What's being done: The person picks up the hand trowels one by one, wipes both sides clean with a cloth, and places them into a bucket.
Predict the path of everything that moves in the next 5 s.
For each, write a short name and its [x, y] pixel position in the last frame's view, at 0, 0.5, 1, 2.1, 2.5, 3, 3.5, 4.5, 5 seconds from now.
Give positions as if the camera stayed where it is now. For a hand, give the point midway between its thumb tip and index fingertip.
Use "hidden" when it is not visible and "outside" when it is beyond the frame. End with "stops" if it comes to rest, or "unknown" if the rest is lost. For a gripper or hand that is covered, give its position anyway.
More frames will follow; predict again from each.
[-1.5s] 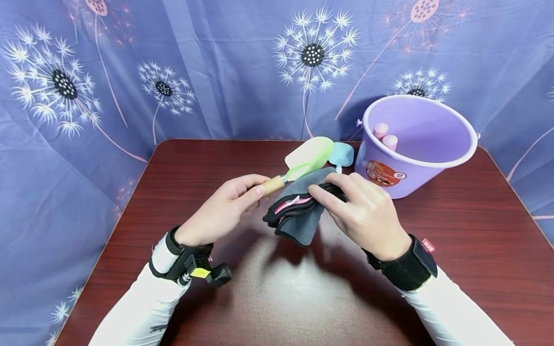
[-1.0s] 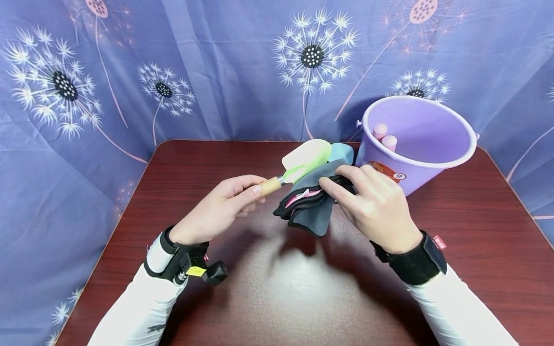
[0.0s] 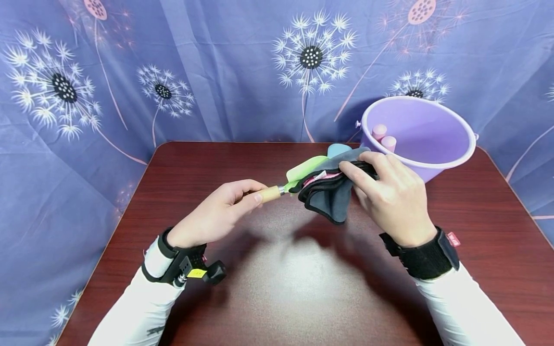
green trowel with wooden handle: [287, 185] [286, 189] [278, 192] [271, 162] [278, 138] [317, 113] [366, 98] [390, 129] hidden
gray cloth with black trim: [331, 185] [327, 186] [312, 196] [330, 184] [329, 188] [326, 198] [322, 208] [313, 228] [312, 230]
left hand: [270, 198] [274, 200] [275, 198] [260, 175] [264, 151] [299, 122] [348, 96] [388, 115] [382, 121]
right hand: [354, 167] [350, 170] [340, 178] [354, 189] [353, 193] [348, 202] [345, 211] [338, 228] [336, 230]

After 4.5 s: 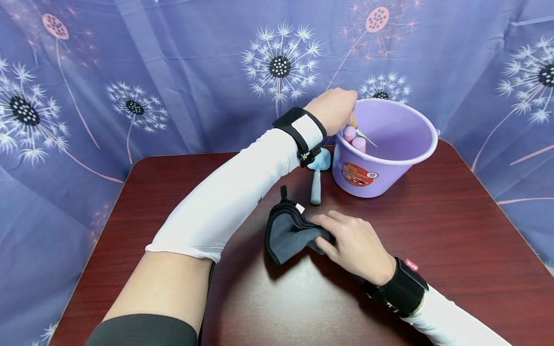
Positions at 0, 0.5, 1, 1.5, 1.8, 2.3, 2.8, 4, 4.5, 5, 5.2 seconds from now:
light blue trowel: [317, 174] [317, 174] [317, 174] [317, 174] [317, 174] [317, 174] [316, 166] [296, 170] [279, 165] [265, 168] [261, 173]
gray cloth with black trim: [293, 232] [292, 234] [293, 233] [303, 221] [309, 213] [314, 207] [313, 207] [312, 209] [307, 205] [308, 190] [306, 186]
left hand: [355, 117] [350, 124] [354, 116] [323, 102] [302, 121] [303, 166] [311, 177] [297, 175] [278, 172] [262, 175] [257, 180]
right hand: [316, 229] [315, 231] [317, 230] [327, 219] [334, 212] [342, 208] [341, 209] [339, 210] [335, 205] [335, 190] [334, 185]

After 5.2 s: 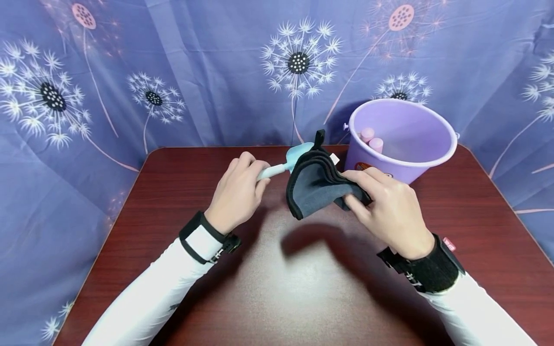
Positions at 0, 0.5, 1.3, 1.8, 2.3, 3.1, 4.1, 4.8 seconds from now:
light blue trowel: [285, 167] [280, 187] [269, 195] [270, 198] [270, 198] [285, 186] [277, 189] [289, 184]
gray cloth with black trim: [321, 184] [312, 183] [297, 196] [297, 196] [299, 191] [316, 177] [309, 193] [295, 207]
left hand: [272, 175] [271, 191] [271, 198] [273, 197] [273, 199] [272, 195] stops
right hand: [350, 184] [343, 175] [326, 184] [323, 185] [327, 182] [346, 168] [336, 179] [320, 192]

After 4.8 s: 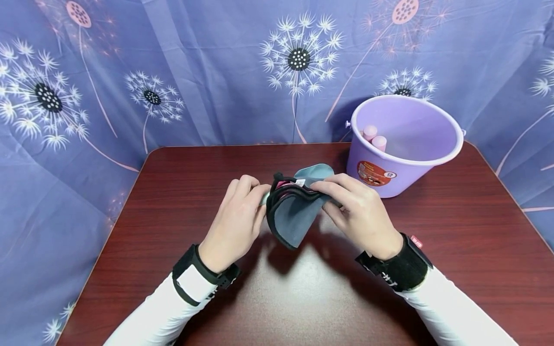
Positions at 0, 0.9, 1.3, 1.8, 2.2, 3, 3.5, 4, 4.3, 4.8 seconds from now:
gray cloth with black trim: [296, 209] [304, 204] [317, 191] [328, 190] [327, 196] [304, 214] [298, 217] [298, 218] [299, 219] [310, 211]
right hand: [322, 192] [328, 188] [343, 177] [352, 172] [350, 181] [323, 200] [317, 202] [319, 198] [319, 200] [326, 195]

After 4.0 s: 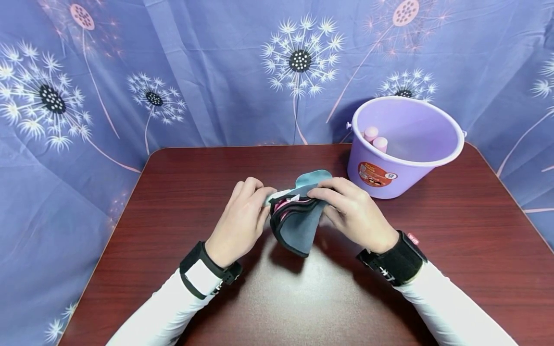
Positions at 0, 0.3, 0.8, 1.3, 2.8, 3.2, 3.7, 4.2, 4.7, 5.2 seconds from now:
light blue trowel: [292, 190] [293, 192] [291, 190] [285, 184] [276, 199] [272, 201] [288, 190] [279, 193] [284, 184] [278, 179]
gray cloth with black trim: [299, 218] [300, 219] [311, 212] [328, 196] [313, 197] [305, 203] [299, 204] [312, 193] [333, 172] [345, 153]
left hand: [274, 199] [278, 201] [276, 198] [268, 194] [279, 202] [278, 201] [273, 197] [275, 197] [269, 194] [265, 191]
right hand: [320, 198] [320, 201] [327, 195] [346, 181] [341, 182] [333, 189] [326, 193] [338, 185] [361, 167] [371, 162]

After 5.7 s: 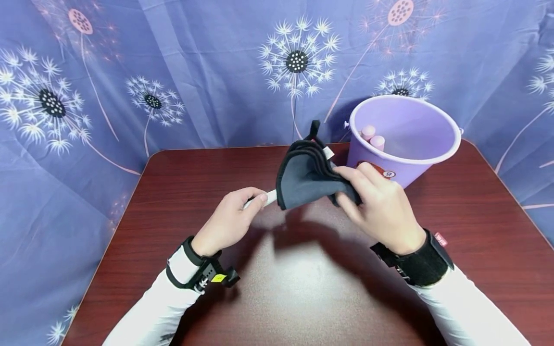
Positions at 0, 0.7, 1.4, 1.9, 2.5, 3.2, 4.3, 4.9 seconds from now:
light blue trowel: [273, 196] [275, 202] [290, 191] [288, 192] [282, 193] [289, 189] [282, 185] [282, 179]
gray cloth with black trim: [312, 177] [311, 180] [335, 159] [324, 162] [309, 196] [311, 203] [332, 176] [321, 182]
left hand: [270, 200] [280, 205] [277, 207] [277, 206] [278, 203] [274, 205] [266, 196] [266, 196]
right hand: [343, 178] [340, 178] [362, 161] [352, 167] [336, 182] [332, 188] [361, 164] [343, 176]

